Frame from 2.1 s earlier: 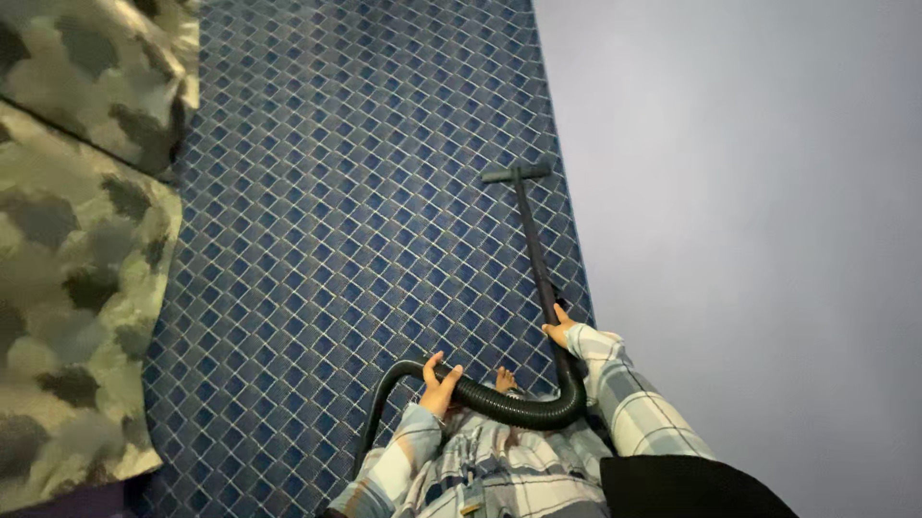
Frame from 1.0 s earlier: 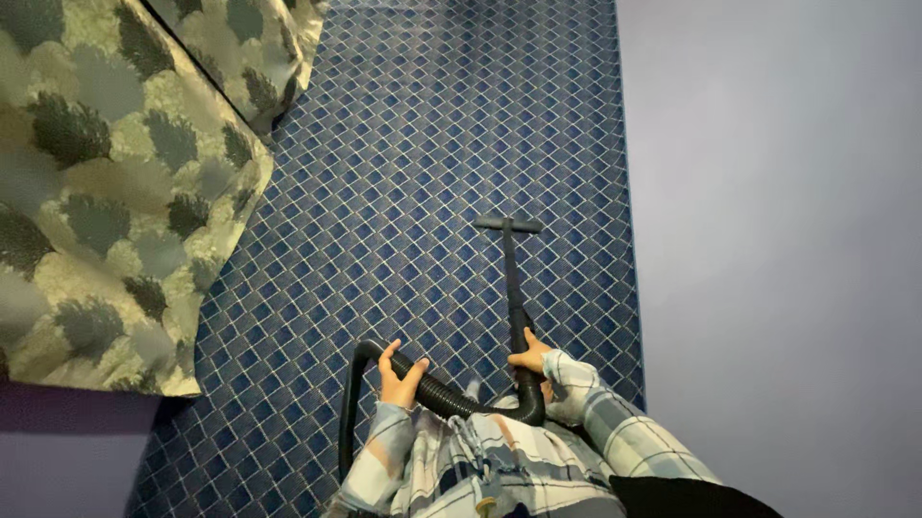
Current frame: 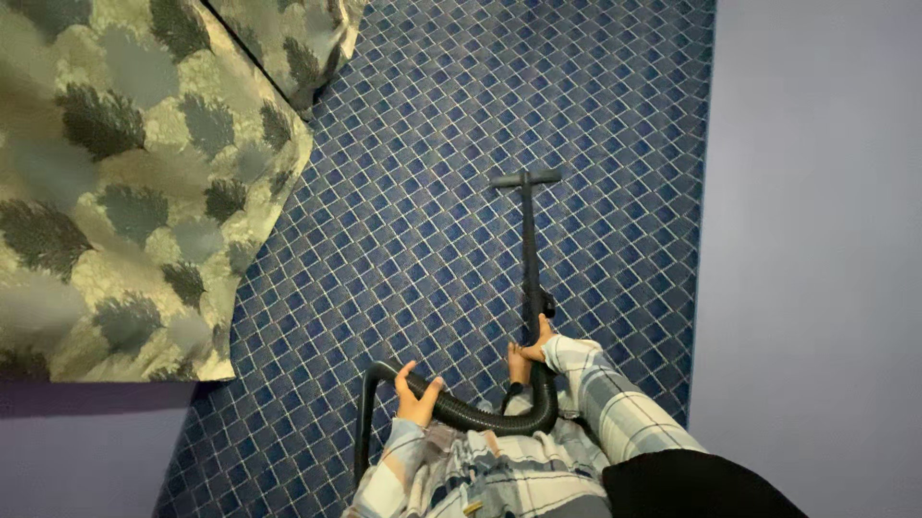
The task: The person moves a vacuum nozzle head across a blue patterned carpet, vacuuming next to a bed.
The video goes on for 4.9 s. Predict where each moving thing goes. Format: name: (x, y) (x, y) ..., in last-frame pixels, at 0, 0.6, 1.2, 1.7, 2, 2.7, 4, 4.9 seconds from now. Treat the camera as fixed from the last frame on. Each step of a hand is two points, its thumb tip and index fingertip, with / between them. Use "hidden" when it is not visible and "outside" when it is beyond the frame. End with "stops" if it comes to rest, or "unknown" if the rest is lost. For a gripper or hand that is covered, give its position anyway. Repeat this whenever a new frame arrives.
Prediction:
black vacuum wand with nozzle and hose: (533, 285) (527, 259) (496, 300) (473, 314) (483, 300) (494, 262) (433, 293) (446, 250)
left hand: (441, 375)/(410, 355) (422, 374)/(393, 361) (377, 385)/(361, 374) (364, 402)/(346, 389) (376, 398)/(356, 387) (402, 395)/(374, 381) (343, 402)/(323, 395) (349, 378)/(331, 383)
right hand: (516, 350)/(543, 303) (509, 325)/(541, 278) (481, 356)/(510, 311) (470, 365)/(491, 327) (466, 352)/(465, 332) (484, 335)/(511, 286) (428, 350)/(454, 302) (440, 316)/(466, 273)

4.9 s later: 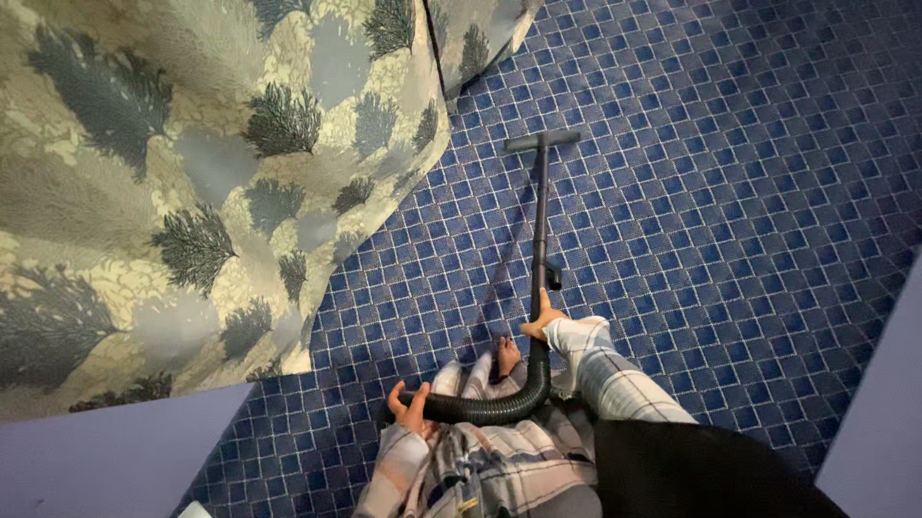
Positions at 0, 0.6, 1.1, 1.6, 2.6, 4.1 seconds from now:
black vacuum wand with nozzle and hose: (539, 262) (516, 274) (548, 297) (587, 287) (582, 277) (616, 297)
left hand: (424, 380)/(399, 377) (400, 365)/(377, 360) (451, 354)/(437, 337) (500, 335)/(488, 321) (472, 303)/(455, 295) (506, 316)/(509, 328)
right hand: (519, 329)/(550, 286) (499, 327)/(527, 292) (536, 344)/(548, 311) (574, 336)/(580, 305) (562, 320)/(576, 290) (591, 341)/(612, 316)

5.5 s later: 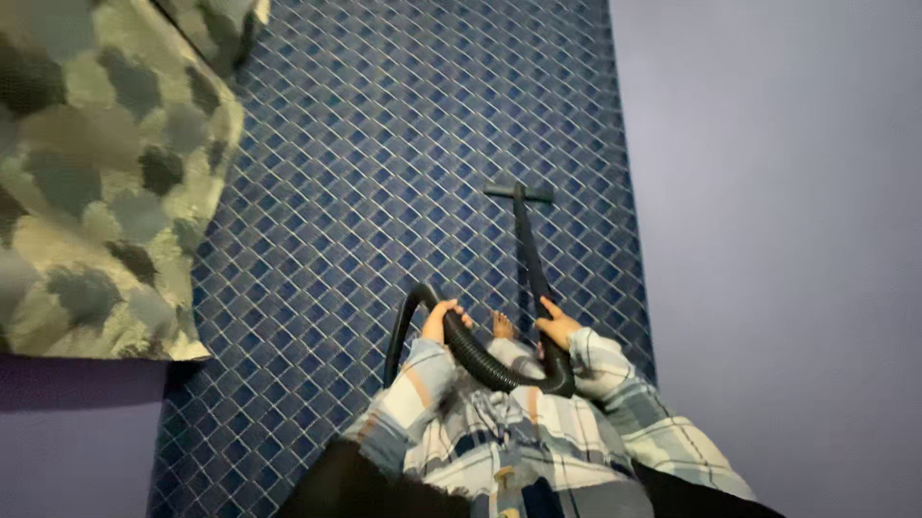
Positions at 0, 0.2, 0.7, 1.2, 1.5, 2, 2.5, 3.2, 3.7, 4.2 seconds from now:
black vacuum wand with nozzle and hose: (537, 279) (544, 284) (560, 273) (567, 261) (574, 277) (607, 310) (635, 289) (602, 256) (558, 267) (504, 311)
left hand: (451, 301)/(456, 312) (470, 303)/(474, 314) (480, 305)/(483, 314) (483, 307)/(487, 318) (489, 311)/(492, 318) (543, 329)/(545, 342) (558, 320)/(558, 329) (493, 313)/(496, 323) (418, 306)/(423, 315) (335, 378)/(343, 382)
right hand: (534, 323)/(542, 297) (547, 331)/(552, 306) (552, 319)/(558, 291) (559, 311)/(566, 284) (572, 326)/(576, 301) (610, 363)/(615, 333) (632, 345)/(640, 317) (574, 314)/(596, 272) (529, 319)/(549, 287) (480, 359)/(497, 324)

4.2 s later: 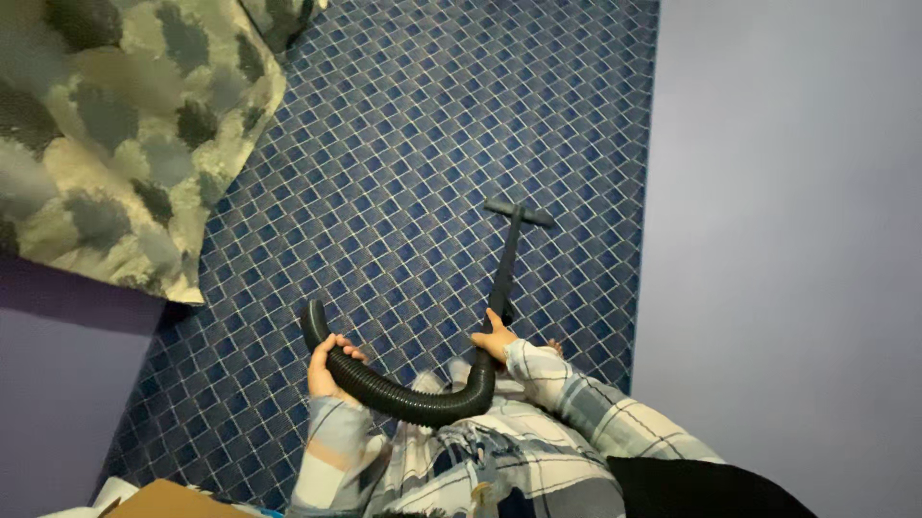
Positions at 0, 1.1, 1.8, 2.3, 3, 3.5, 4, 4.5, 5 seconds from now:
black vacuum wand with nozzle and hose: (500, 291) (492, 248) (466, 286) (439, 338) (459, 284) (467, 248) (459, 253) (419, 304) (406, 318)
left hand: (329, 335)/(336, 339) (355, 312)/(360, 322) (300, 350)/(307, 358) (223, 427)/(234, 415) (309, 353)/(312, 354) (336, 327)/(344, 336) (293, 340)/(300, 351) (206, 419)/(214, 425) (197, 427)/(206, 431)
right hand: (471, 337)/(491, 307) (469, 306)/(485, 273) (448, 341)/(461, 307) (424, 387)/(437, 346) (446, 339)/(457, 304) (452, 312)/(472, 275) (437, 316)/(463, 279) (402, 364)/(429, 323) (391, 381)/(415, 336)

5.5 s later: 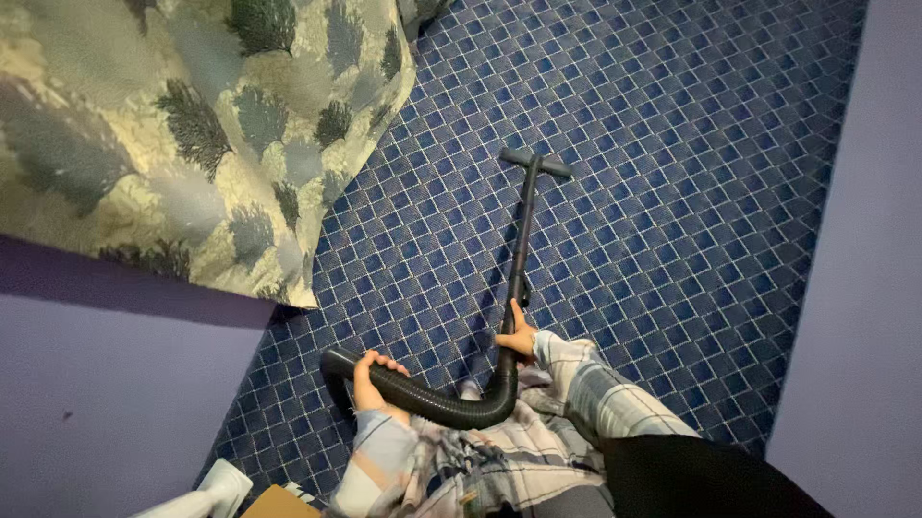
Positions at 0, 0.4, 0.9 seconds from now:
black vacuum wand with nozzle and hose: (517, 273) (518, 242) (505, 254)
left hand: (370, 353)/(373, 359) (376, 342)/(381, 348) (345, 363)/(349, 369)
right hand: (492, 338)/(518, 295) (492, 313)/(520, 269) (482, 316)/(517, 271)

